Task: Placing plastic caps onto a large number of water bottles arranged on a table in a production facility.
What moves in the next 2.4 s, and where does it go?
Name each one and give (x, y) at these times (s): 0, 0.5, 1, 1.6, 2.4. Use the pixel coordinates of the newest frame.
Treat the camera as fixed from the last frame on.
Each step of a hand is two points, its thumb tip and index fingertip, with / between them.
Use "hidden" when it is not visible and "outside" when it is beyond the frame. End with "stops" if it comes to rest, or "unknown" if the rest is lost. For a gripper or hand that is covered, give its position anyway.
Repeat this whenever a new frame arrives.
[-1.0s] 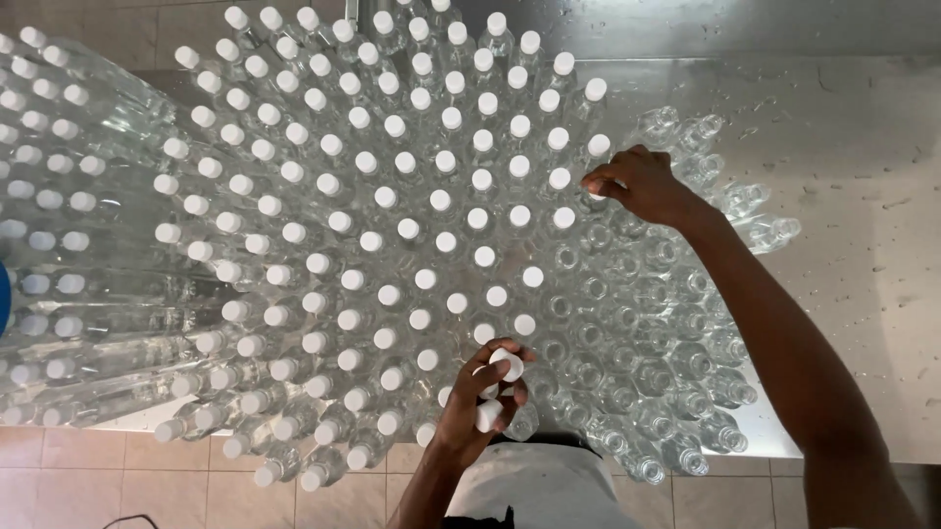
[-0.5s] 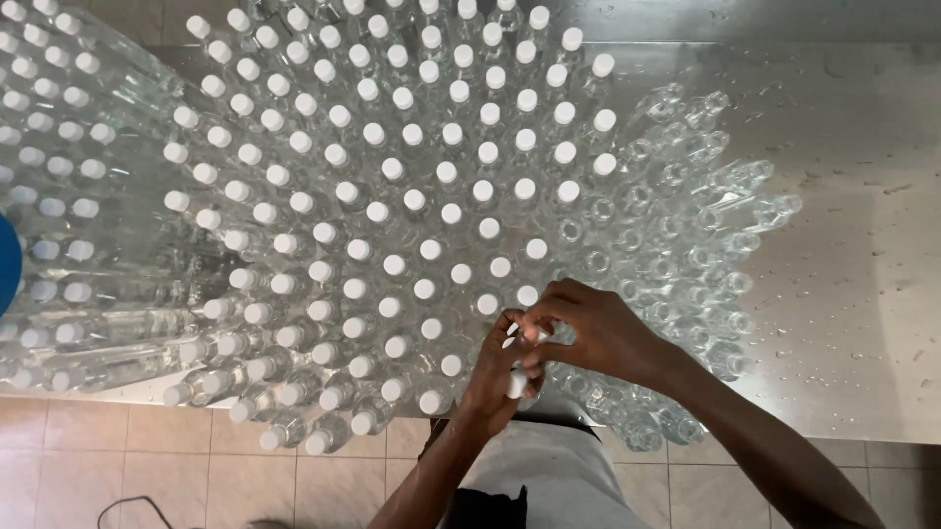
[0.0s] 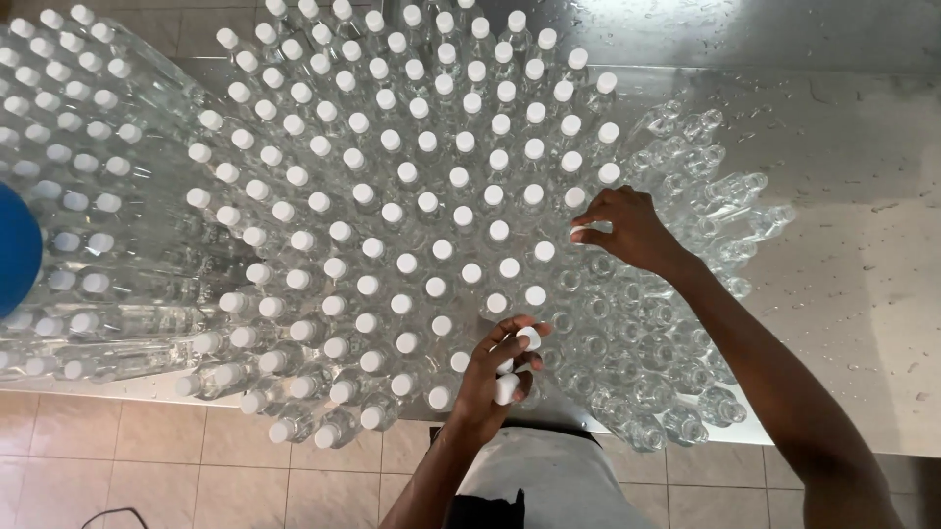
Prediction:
white plastic cap: (528, 338) (524, 341) (536, 335) (606, 213) (604, 214)
handful of white caps: (506, 379) (501, 383) (516, 370) (506, 379) (537, 370)
left hand: (525, 338)/(531, 324) (517, 338)/(529, 328) (541, 332)/(533, 327) (495, 320)/(526, 337) (522, 335)/(543, 331)
right hand: (574, 237)/(576, 226) (569, 232)/(570, 227) (552, 351)/(535, 314) (597, 228)/(593, 201) (602, 213)/(589, 215)

